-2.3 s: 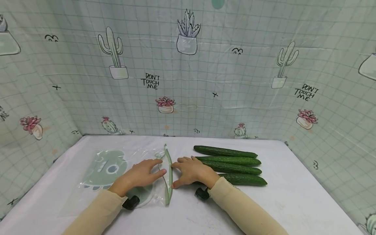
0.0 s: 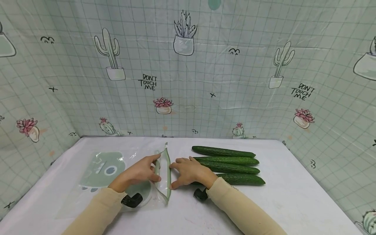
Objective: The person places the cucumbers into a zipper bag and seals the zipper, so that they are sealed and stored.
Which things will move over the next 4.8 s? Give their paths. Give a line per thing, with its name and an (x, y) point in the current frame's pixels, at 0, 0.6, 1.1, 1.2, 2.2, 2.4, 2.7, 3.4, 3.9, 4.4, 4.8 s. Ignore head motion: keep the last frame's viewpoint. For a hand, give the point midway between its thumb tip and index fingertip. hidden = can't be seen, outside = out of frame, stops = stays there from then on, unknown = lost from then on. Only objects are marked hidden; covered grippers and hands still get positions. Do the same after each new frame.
long dark green cucumber: (225, 179) (225, 179) (225, 179) (225, 179) (225, 179) (225, 179) (225, 179) (225, 180) (222, 181) (208, 178) (198, 178)
right hand: (172, 175) (172, 175) (171, 174) (171, 174) (201, 175) (209, 177) (219, 179) (225, 179) (221, 179) (208, 177) (200, 177)

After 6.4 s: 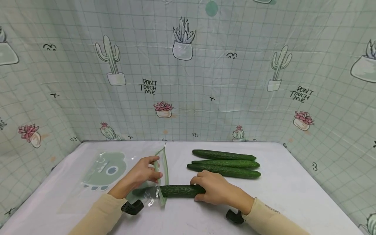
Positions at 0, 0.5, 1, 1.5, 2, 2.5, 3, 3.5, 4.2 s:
long dark green cucumber: (175, 191) (175, 191) (175, 190) (153, 187) (138, 187) (136, 188) (136, 187) (130, 189) (122, 191)
right hand: (193, 191) (203, 192) (201, 189) (182, 184) (169, 182) (170, 186) (170, 185) (165, 185) (162, 185)

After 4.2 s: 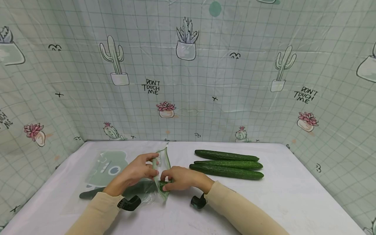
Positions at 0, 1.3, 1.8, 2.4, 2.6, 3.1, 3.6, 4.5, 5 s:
long dark green cucumber: (226, 171) (226, 171) (226, 171) (226, 171) (226, 171) (226, 172) (226, 172) (212, 174) (195, 176)
right hand: (165, 185) (164, 187) (182, 180) (221, 170) (229, 169) (234, 171) (235, 173) (222, 175) (203, 175)

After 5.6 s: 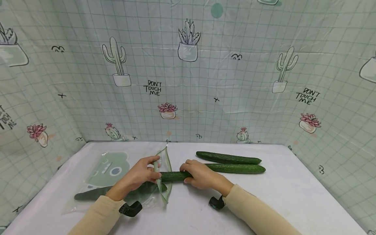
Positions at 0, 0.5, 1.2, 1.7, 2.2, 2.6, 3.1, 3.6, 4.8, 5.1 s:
long dark green cucumber: (173, 176) (163, 178) (163, 178) (163, 178) (161, 177) (149, 177) (135, 178) (134, 179) (125, 180) (124, 179)
right hand: (183, 176) (175, 177) (190, 177) (192, 176) (190, 175) (177, 175) (166, 178) (172, 178) (164, 177) (166, 178)

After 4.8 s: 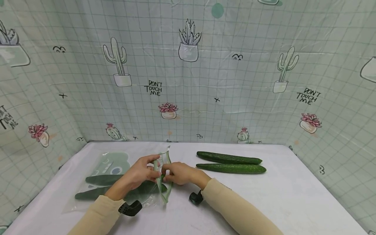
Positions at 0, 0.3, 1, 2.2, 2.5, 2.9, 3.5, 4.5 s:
slender green cucumber: (231, 168) (231, 168) (231, 168) (231, 168) (231, 169) (231, 169) (223, 170) (190, 168)
left hand: (162, 162) (161, 163) (154, 161) (156, 163) (156, 162) (156, 163) (156, 163) (160, 164)
right hand: (165, 177) (167, 178) (176, 175) (236, 167) (238, 169) (238, 168) (230, 169) (199, 167)

